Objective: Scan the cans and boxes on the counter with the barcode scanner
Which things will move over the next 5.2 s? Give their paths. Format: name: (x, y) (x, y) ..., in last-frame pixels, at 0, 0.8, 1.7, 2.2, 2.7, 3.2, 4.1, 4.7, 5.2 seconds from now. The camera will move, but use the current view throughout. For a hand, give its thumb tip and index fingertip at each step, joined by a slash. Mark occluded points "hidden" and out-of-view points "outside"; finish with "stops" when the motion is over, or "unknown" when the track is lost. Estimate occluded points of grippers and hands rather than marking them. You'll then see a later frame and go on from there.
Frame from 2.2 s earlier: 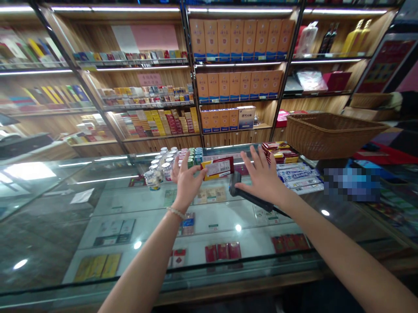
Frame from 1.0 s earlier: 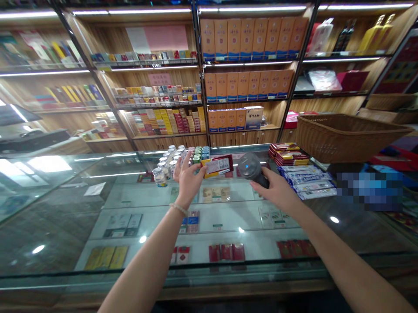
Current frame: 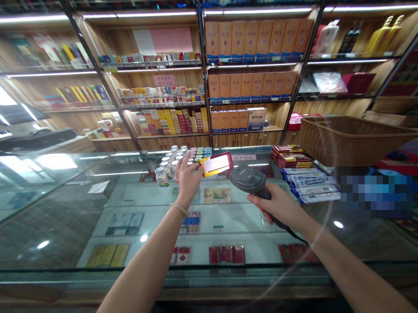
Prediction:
dark gray handheld barcode scanner: (258, 188) (254, 177) (259, 186) (259, 186) hidden hidden hidden (255, 197) (255, 197)
red and yellow chocolate bar: (217, 164) (217, 164) (217, 165) (218, 166) (219, 166) (222, 169) (222, 172) (232, 166) (228, 173)
left hand: (201, 167)/(203, 168) (203, 165)/(203, 168) (203, 166)/(204, 169) (203, 167)/(204, 169) (205, 166)/(205, 169) (209, 168)/(209, 171) (217, 172)/(217, 173) (223, 186)/(217, 160) (220, 187)/(217, 165)
right hand: (246, 198)/(252, 200) (252, 185)/(255, 171) (258, 194)/(261, 184) (256, 196)/(262, 185) (230, 177)/(231, 153) (228, 174)/(230, 159) (225, 179)/(220, 165) (230, 180)/(237, 157) (228, 188)/(232, 161)

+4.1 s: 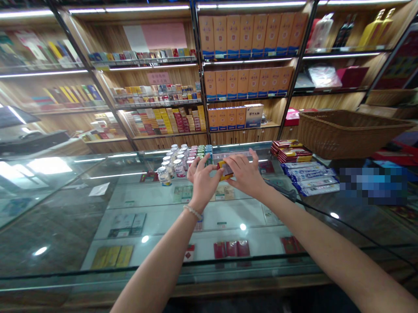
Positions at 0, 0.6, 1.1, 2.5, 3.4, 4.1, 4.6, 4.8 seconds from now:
red and yellow chocolate bar: (225, 169) (236, 162) (231, 169) (212, 175) (169, 200) stops
left hand: (220, 168)/(220, 170) (227, 182)/(219, 157) (223, 183)/(220, 162) (202, 187)/(199, 167) (160, 211)/(160, 192) (161, 209)/(161, 193) (162, 208)/(162, 190) (162, 208)/(161, 188)
right hand: (228, 175)/(223, 161) (234, 176)/(240, 153) (234, 183)/(236, 156) (222, 184)/(226, 165) (178, 208)/(185, 191) (176, 207)/(184, 193) (177, 205)/(184, 191) (176, 206)/(184, 187)

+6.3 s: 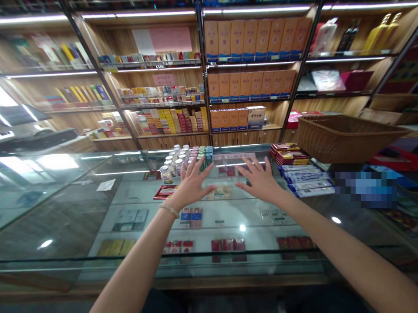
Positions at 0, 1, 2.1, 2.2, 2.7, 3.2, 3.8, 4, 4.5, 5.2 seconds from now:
red and yellow chocolate bar: (292, 154) (292, 154) (292, 154) (292, 154) (292, 154) (292, 154) (294, 152) (295, 151) (289, 146) (256, 148)
left hand: (215, 186)/(213, 165) (230, 187)/(229, 171) unknown
right hand: (235, 182)/(236, 167) (260, 174)/(259, 165) (293, 159)/(292, 149) (294, 159)/(292, 150) (295, 159)/(295, 150) (304, 157)/(304, 148) (305, 157)/(302, 153) (306, 156)/(301, 153) (298, 150)/(297, 149) (270, 149)/(268, 148)

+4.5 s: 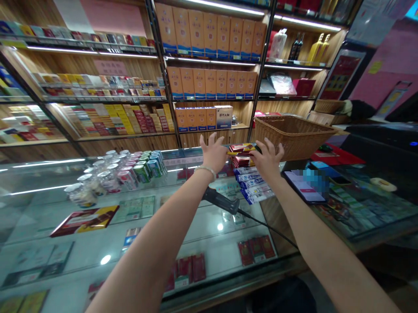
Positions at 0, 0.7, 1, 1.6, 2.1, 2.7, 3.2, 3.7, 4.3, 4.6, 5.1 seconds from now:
dark gray handheld barcode scanner: (214, 197) (214, 197) (214, 197) (214, 197) (214, 197) (214, 197) (214, 197) (214, 197) (213, 195) (213, 194) (216, 187)
red and yellow chocolate bar: (240, 152) (202, 158) (183, 168) (174, 186) (175, 191) (176, 190) (175, 192) (171, 189) (172, 189) (171, 190) (165, 187)
left hand: (227, 154)/(229, 155) (187, 162)/(188, 162) (163, 175)/(165, 175) (156, 190)/(159, 191) (154, 188)/(158, 192) (169, 208)/(160, 177) (168, 207)/(161, 185) (163, 203)/(156, 184) (164, 204)/(157, 185) (164, 203)/(156, 184) (158, 200)/(150, 182)
right hand: (252, 155)/(250, 154) (219, 157)/(218, 156) (201, 168)/(200, 166) (194, 182)/(191, 177) (184, 201)/(188, 178) (184, 200)/(188, 178) (182, 203)/(187, 179) (207, 212)/(210, 173) (206, 209)/(214, 191) (209, 206)/(214, 193) (211, 198)/(217, 188)

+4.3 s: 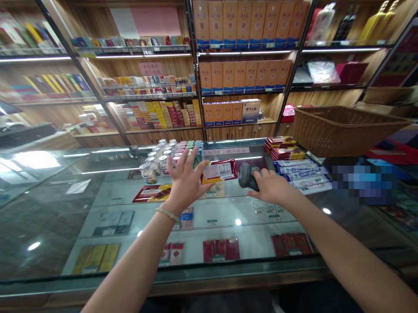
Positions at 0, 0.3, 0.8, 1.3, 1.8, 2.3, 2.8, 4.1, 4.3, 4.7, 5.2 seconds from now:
dark gray handheld barcode scanner: (252, 181) (251, 180) (253, 174) (249, 166) (239, 181) (238, 181) (239, 182) (251, 173) (251, 176) stops
red and yellow chocolate bar: (219, 170) (218, 171) (214, 168) (203, 164) (202, 163) (203, 164) (203, 164) (207, 165) stops
left hand: (213, 182)/(208, 165) (213, 182)/(207, 165) (208, 179)/(202, 162) (199, 174)/(191, 158) (199, 174)/(191, 159) (201, 175)/(192, 159) (201, 175)/(192, 160) (202, 176)/(196, 160) stops
right hand: (249, 192)/(255, 177) (251, 190)/(254, 179) (252, 183)/(256, 175) (242, 172)/(245, 168) (233, 190)/(235, 189) (232, 191)/(235, 190) (233, 193)/(235, 190) (249, 180)/(253, 172) (248, 184)/(252, 176) stops

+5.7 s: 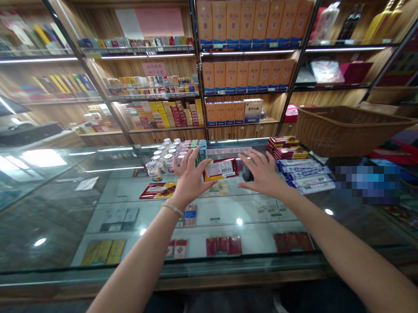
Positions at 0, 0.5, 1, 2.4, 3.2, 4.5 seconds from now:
red and yellow chocolate bar: (221, 170) (226, 172) (228, 173) (221, 170) (230, 171) (209, 174)
left hand: (215, 180)/(210, 163) (219, 185)/(215, 166) (220, 186)/(218, 165) (229, 187)/(220, 164) (224, 187)/(207, 148) (194, 187)/(193, 163)
right hand: (238, 183)/(239, 156) (240, 182)/(239, 161) (238, 185)/(237, 163) (231, 190)/(232, 160) (240, 178)/(241, 162) (219, 186)/(224, 165)

